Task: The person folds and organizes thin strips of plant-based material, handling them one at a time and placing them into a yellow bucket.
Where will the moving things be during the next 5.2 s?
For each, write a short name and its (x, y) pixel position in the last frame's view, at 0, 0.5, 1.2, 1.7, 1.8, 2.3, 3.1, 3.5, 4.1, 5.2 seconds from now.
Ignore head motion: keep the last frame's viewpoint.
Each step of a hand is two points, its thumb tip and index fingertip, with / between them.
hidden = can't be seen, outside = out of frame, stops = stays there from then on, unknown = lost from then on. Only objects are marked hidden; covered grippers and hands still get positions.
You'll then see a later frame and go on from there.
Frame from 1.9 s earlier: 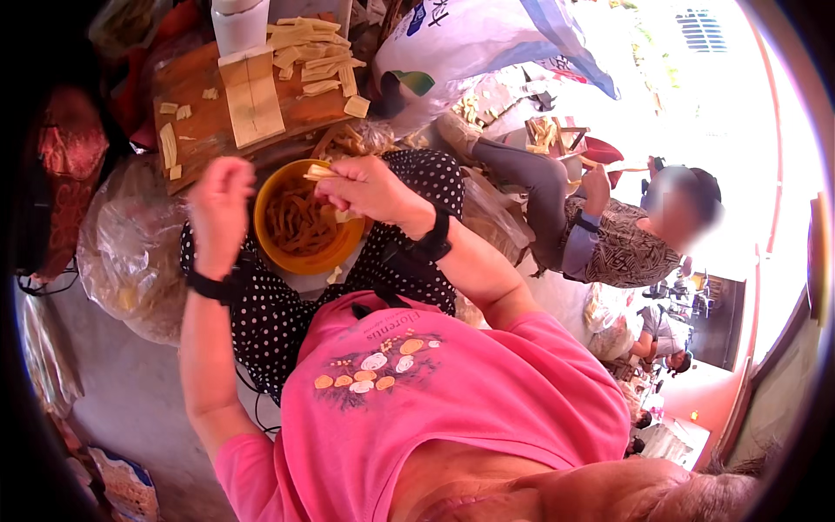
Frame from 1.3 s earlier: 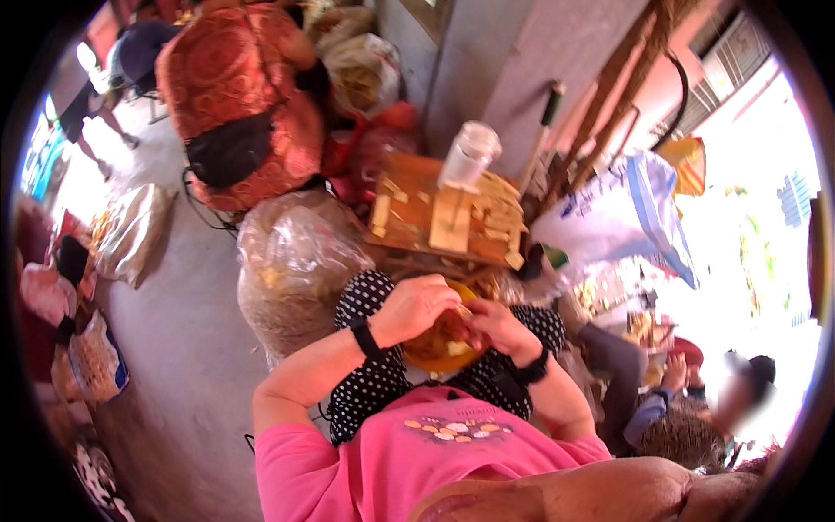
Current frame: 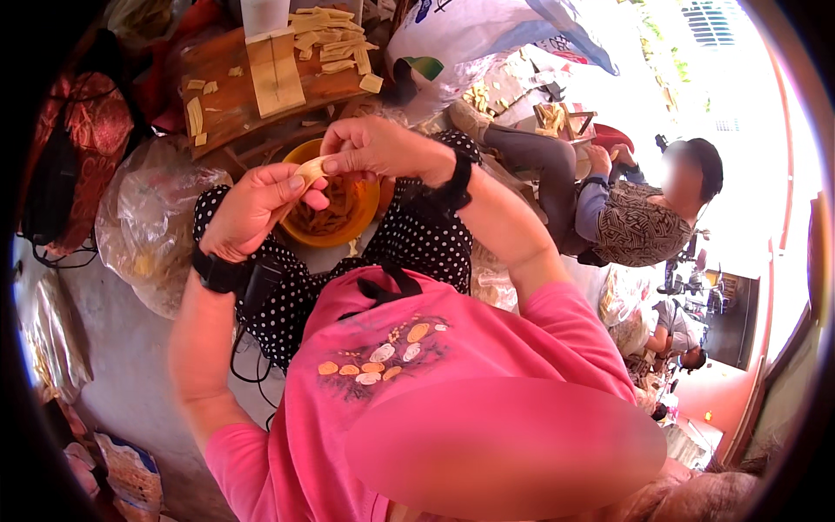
pale yellow strip: (312, 170) (329, 166) (328, 151) (325, 150) (329, 151) (346, 154) (344, 167) (340, 156) (337, 159) (322, 140)
left hand: (298, 178)/(320, 180) (322, 178)/(338, 157) (348, 176)/(338, 147) (332, 159)/(335, 146) (334, 162)/(340, 147) (352, 161)/(363, 148) (350, 176)/(353, 170) (346, 173)/(349, 169) (326, 160)/(315, 153) (323, 149)/(331, 131)
right hand: (325, 162)/(328, 167) (327, 170)/(322, 207) (348, 140)/(335, 144) (344, 153)/(337, 149) (346, 152)/(340, 151) (348, 149)/(349, 167) (353, 161)/(353, 163) (344, 158)/(345, 153) (346, 136)/(338, 147) (341, 143)/(345, 141)

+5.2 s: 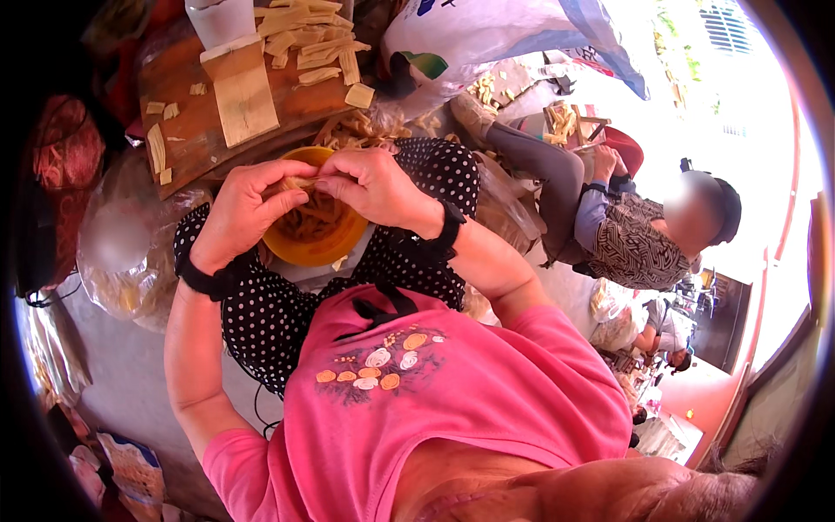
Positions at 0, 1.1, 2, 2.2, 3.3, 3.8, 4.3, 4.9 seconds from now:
pale yellow strip: (300, 184) (248, 83) hidden hidden hidden hidden hidden hidden
pale yellow strip: hidden hidden (274, 126) (275, 142) (321, 213) (328, 225) (332, 207) (315, 183)
left hand: (301, 198)/(310, 172) (217, 92)/(223, 89) (227, 158)/(246, 163) (230, 170)/(250, 174) (289, 212)/(298, 190) (323, 231)/(340, 239) (335, 227)/(347, 204) (334, 211)/(329, 177)
right hand: (322, 186)/(328, 181) (276, 77)/(277, 74) (276, 142)/(274, 159) (277, 158)/(273, 171) (347, 205)/(351, 212) (337, 211)/(340, 220) (329, 213)/(330, 240) (343, 172)/(328, 171)

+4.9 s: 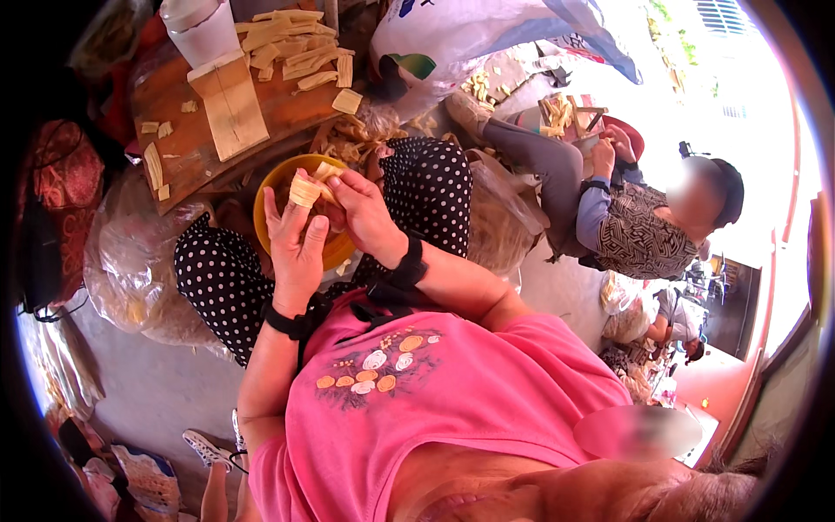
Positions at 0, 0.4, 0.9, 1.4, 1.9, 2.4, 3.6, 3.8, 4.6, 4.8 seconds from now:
pale yellow strip: (305, 191) (326, 205) (315, 201) (319, 192) (307, 200) (294, 191) (259, 162) (249, 129) (231, 124) hidden
pale yellow strip: (344, 70) (344, 70) (344, 70) (344, 70) (344, 70) (344, 70) (344, 70) (344, 70) (275, 87) (267, 115)
left hand: (325, 218)/(318, 184) (332, 229)/(338, 214) (325, 214)/(326, 208) (321, 207)/(320, 197) (274, 206)/(272, 192) (275, 201)/(283, 189) (259, 166)/(261, 158) (224, 135)/(230, 129) (219, 125)/(223, 123) (231, 138)/(237, 122)
right hand: (332, 178)/(318, 178) (337, 200)/(337, 199) (318, 195)/(328, 192) (325, 191)/(324, 180) (330, 189)/(329, 188) (319, 194)/(327, 190) (282, 157)/(284, 161) (271, 124)/(267, 125) (274, 95)/(276, 99) (257, 130)/(258, 141)

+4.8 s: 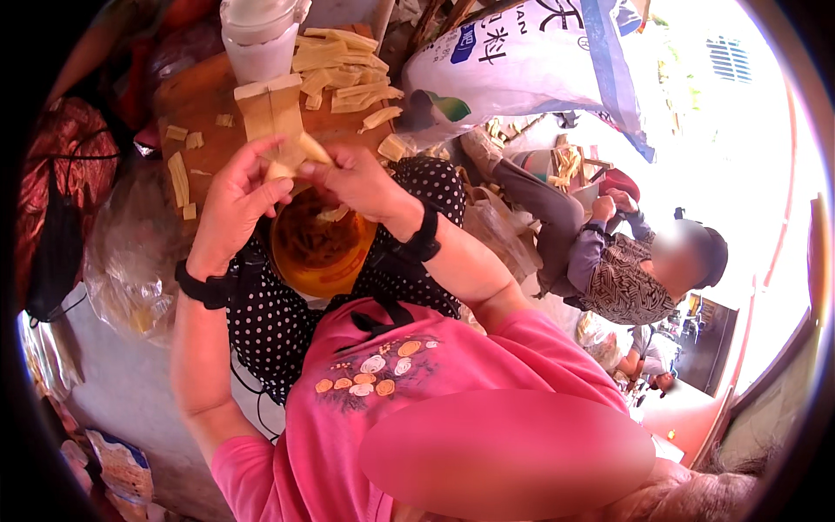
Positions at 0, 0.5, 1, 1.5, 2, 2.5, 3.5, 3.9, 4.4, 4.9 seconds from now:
pale yellow strip: (313, 147) (346, 181) (378, 205) (351, 254) (362, 279) (342, 247) (360, 245) (345, 240) (349, 241) (343, 229)
left hand: (281, 174)/(285, 153) (262, 215)/(270, 215) (319, 238)/(322, 218) (309, 250)/(316, 233) (361, 290)/(367, 287) (347, 270)/(359, 248) (365, 268)/(371, 251) (352, 262)/(353, 255) (349, 246)/(344, 228) (335, 237)/(329, 219)
right hand: (306, 166)/(303, 175) (343, 192)/(340, 198) (368, 227)/(370, 233) (385, 256)/(381, 259) (374, 274)/(369, 269) (358, 252)/(360, 286) (367, 240)/(364, 240) (350, 244)/(358, 246) (352, 229)/(355, 235) (353, 225)/(345, 226)

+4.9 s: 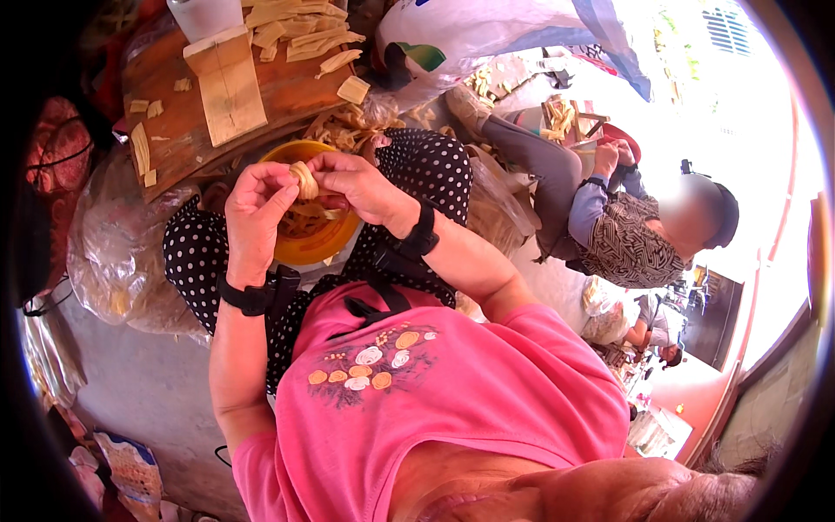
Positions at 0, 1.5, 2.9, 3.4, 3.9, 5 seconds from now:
pale yellow strip: (303, 180) (290, 190) (267, 181) (235, 90) (210, 94) hidden
pale yellow strip: hidden hidden hidden hidden (273, 69) (327, 155)
left hand: (292, 187)/(285, 169) (263, 199)/(266, 176) (260, 178)/(263, 166) (206, 103)/(213, 99) (198, 100)/(204, 101) (285, 170)/(285, 153)
right hand: (314, 175)/(306, 177) (318, 189)/(320, 191) (291, 180)/(294, 172) (265, 84)/(264, 81) (281, 69)/(283, 71) (321, 178)/(330, 162)

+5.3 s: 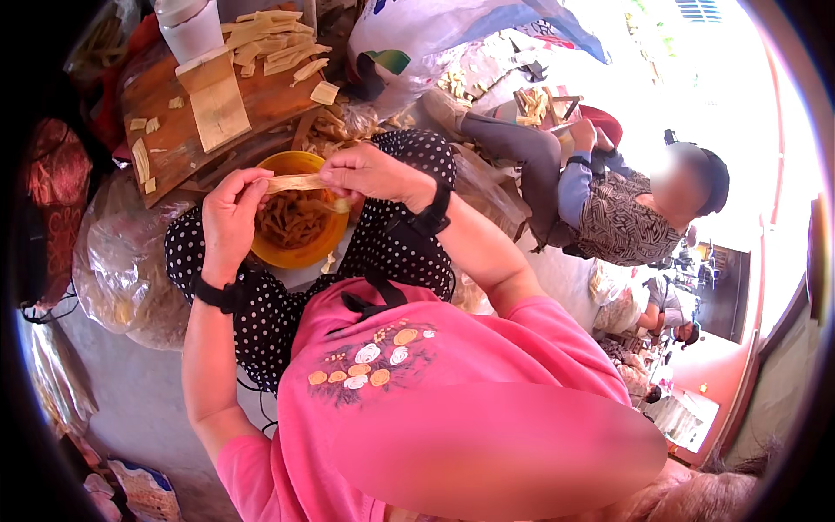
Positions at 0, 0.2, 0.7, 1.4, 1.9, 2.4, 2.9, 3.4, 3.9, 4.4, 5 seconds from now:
pale yellow strip: (295, 183) (303, 193) (302, 202) (296, 181) (293, 179) (305, 189) (297, 180) (276, 170) (264, 161) (222, 98) (216, 116)
left hand: (267, 183)/(272, 172) (277, 192)/(288, 170) (295, 208)/(310, 206) (299, 196)/(306, 180) (285, 191)/(288, 171) (298, 201)/(301, 189) (265, 189)/(260, 178) (278, 178)/(281, 164) (255, 165)/(255, 159) (197, 112)/(198, 109) (201, 121)/(204, 118)
right hand: (320, 181)/(324, 188) (325, 185)/(324, 189) (313, 190)/(316, 198) (307, 168)/(296, 183) (314, 174)/(310, 181) (314, 196)/(315, 194) (322, 171)/(323, 179) (293, 180)/(297, 172) (281, 158)/(284, 158) (249, 91)/(248, 90) (253, 89)/(255, 98)

